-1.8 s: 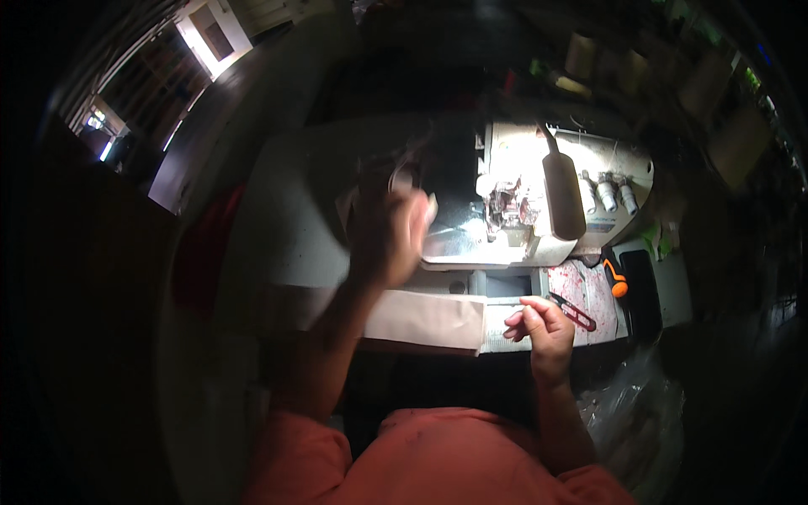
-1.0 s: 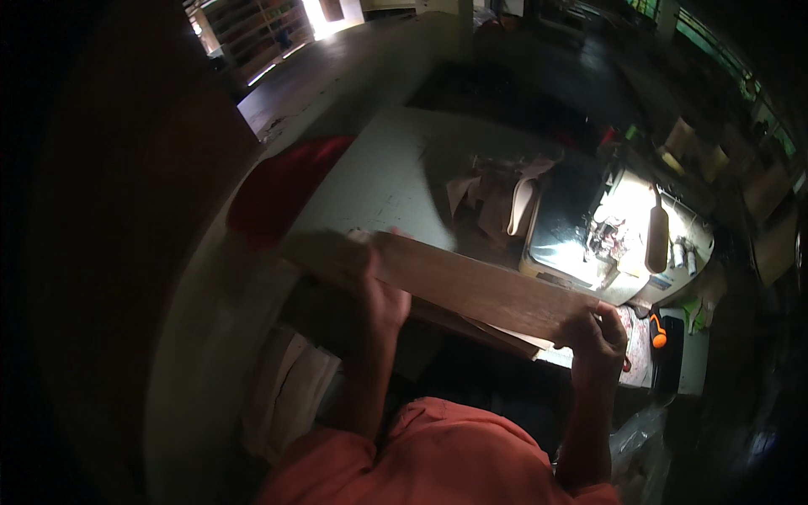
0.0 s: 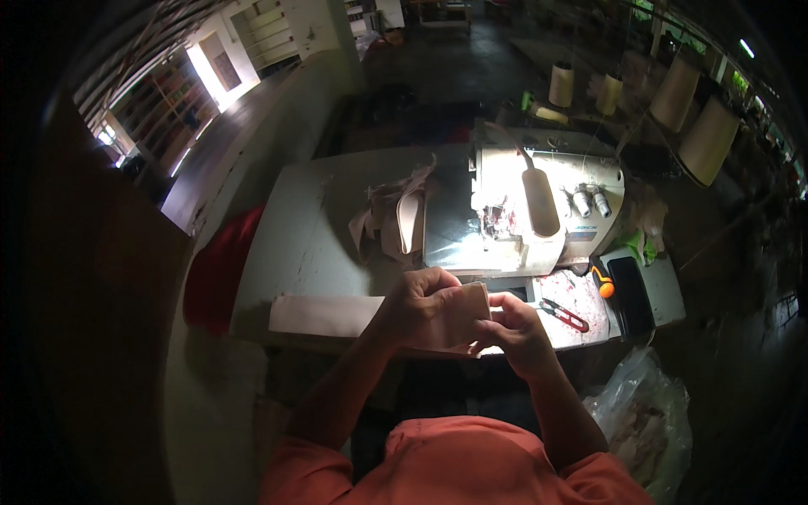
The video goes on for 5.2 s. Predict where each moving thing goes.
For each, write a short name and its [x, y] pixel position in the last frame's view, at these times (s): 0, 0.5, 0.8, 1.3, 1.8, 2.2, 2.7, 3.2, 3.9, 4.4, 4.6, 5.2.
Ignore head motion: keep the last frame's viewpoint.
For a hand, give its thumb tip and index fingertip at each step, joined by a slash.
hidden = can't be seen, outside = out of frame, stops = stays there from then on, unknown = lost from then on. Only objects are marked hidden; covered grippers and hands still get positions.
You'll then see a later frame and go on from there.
beige fabric strip: [457, 316] [473, 270] [471, 257] [461, 238] [416, 211] stops
beige fabric strip: [353, 316] [353, 316] [353, 316] [353, 316] [353, 316] [361, 317] [422, 314] [399, 320] [453, 320] [470, 282] [478, 281] [466, 247]
left hand: [464, 293]/[460, 294] [472, 261]/[473, 252] [465, 255]/[469, 247] [459, 244]/[463, 230] [465, 319]/[458, 317] [450, 319]/[444, 324] [432, 331]/[434, 335] [380, 309]/[366, 275] [457, 291]/[451, 296] [478, 262]/[469, 256] [475, 272]/[477, 264] [464, 257]/[469, 247]
right hand: [479, 321]/[474, 305] [485, 291]/[488, 275] [485, 287]/[479, 276] [494, 287]/[486, 278] [530, 315]/[521, 307] [462, 322]/[466, 324] [456, 312]/[455, 309] [472, 298]/[460, 305] [465, 329]/[464, 305] [480, 292]/[478, 277] [483, 299]/[488, 283] [484, 279]/[475, 270]

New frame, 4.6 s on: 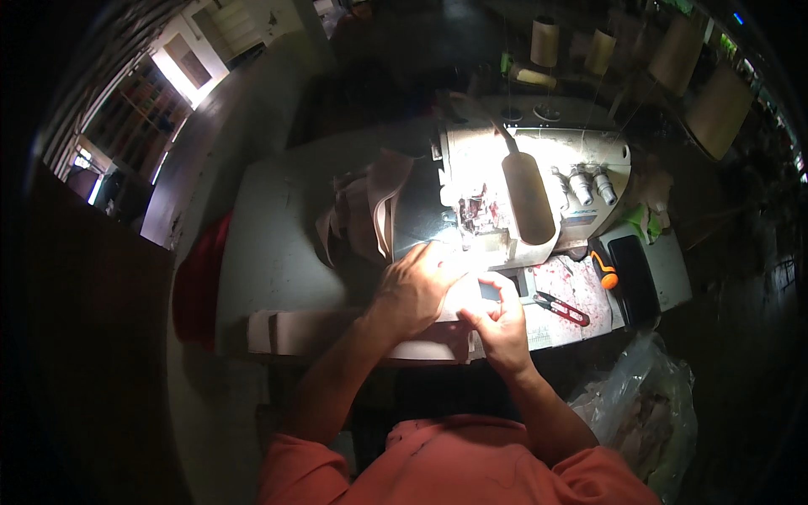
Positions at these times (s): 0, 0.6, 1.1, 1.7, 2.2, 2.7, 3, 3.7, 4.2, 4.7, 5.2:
beige fabric strip: [460, 284] [443, 244] [395, 176] [369, 218] [369, 218] [369, 218] [369, 218] [369, 218] [369, 218] hidden hidden
beige fabric strip: [335, 332] [335, 332] [335, 332] [347, 327] [371, 327] [454, 321] [448, 334] [457, 282] [443, 259] [403, 194] [365, 210]
left hand: [455, 274]/[458, 264] [442, 256]/[447, 244] [394, 189]/[392, 186] [428, 336]/[424, 340] [298, 328]/[292, 292] [457, 340]/[443, 290] [450, 311]/[452, 312] [456, 268]/[458, 258] [439, 252]/[445, 240] [411, 176]/[411, 165] [449, 328]/[443, 328]
right hand: [467, 303]/[472, 282] [468, 279]/[457, 269] [517, 309]/[506, 303] [446, 331]/[448, 329] [467, 312]/[455, 313] [458, 342]/[458, 333] [463, 343]/[464, 338] [467, 294]/[471, 273] [465, 279]/[456, 268] [499, 303]/[488, 295] [507, 318]/[498, 310]

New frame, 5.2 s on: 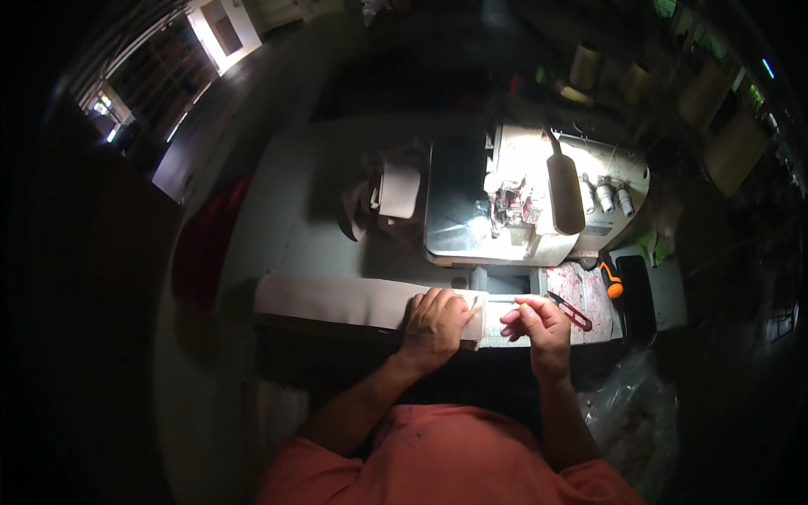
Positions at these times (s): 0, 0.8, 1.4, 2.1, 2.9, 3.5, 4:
beige fabric strip: [366, 303] [373, 313] [456, 324] [478, 253] [442, 181] [405, 194] [405, 194]
beige fabric strip: hidden [339, 301] [339, 301] [339, 301] [339, 301] [361, 302] [378, 293]
left hand: [464, 314]/[458, 313] [435, 317]/[421, 269] [467, 289]/[461, 293] [476, 253]/[481, 243] [451, 183]/[449, 173] [453, 314]/[447, 315] [252, 277]/[263, 253]
right hand: [521, 309]/[512, 302] [477, 300]/[466, 303] [474, 329]/[474, 302] [485, 283]/[482, 270] [519, 294]/[510, 285] [474, 321]/[471, 315] [496, 297]/[490, 299]

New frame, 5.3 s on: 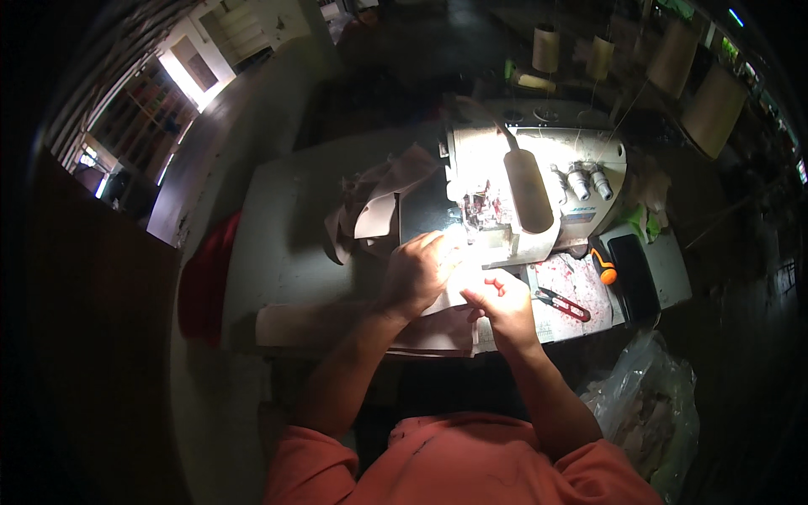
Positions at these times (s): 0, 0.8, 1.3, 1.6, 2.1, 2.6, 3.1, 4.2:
beige fabric strip: [457, 280] [444, 241] [378, 216] [374, 209] stops
beige fabric strip: [338, 326] [338, 326] [338, 326] [338, 326] [355, 332] [357, 339] [438, 329] [457, 252]
left hand: [461, 255]/[456, 252] [443, 260]/[451, 246] [385, 171]/[382, 162] [460, 329]/[449, 322] [372, 340]/[386, 329] [440, 337]/[422, 286] [443, 302]/[445, 300] [454, 246]/[457, 238]
right hand: [467, 293]/[467, 282] [471, 275]/[462, 265] [513, 304]/[503, 297] [521, 309]/[510, 302] [459, 307]/[462, 306] [464, 307]/[450, 307] [460, 331]/[452, 317] [472, 279]/[464, 267]

